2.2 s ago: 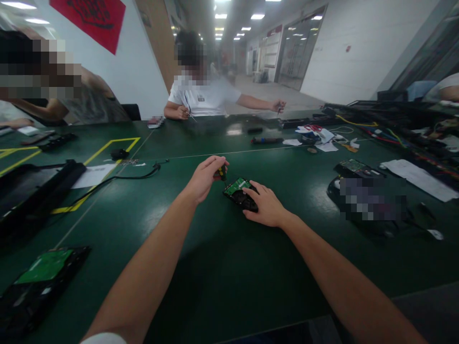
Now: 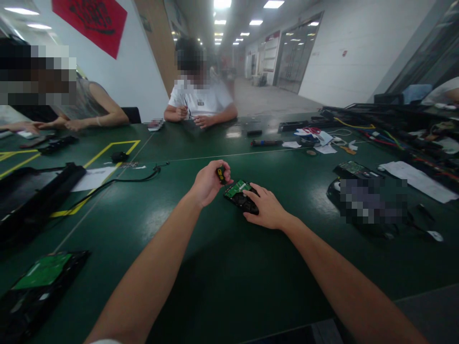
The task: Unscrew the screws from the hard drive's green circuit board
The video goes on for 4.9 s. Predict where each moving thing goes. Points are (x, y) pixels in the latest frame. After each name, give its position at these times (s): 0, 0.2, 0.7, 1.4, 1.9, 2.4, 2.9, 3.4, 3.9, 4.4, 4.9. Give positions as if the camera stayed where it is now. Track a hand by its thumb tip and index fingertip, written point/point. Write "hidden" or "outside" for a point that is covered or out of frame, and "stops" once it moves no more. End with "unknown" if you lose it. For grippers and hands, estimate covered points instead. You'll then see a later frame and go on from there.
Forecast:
left hand: (224, 158)/(227, 166) (226, 155)/(227, 166) (226, 160)/(227, 168) (229, 164)/(227, 171) (228, 158)/(227, 167) (229, 159)/(228, 164) (215, 156)/(217, 163) (224, 158)/(224, 164) (221, 156)/(223, 165) (223, 158)/(226, 166) (228, 162)/(232, 166)

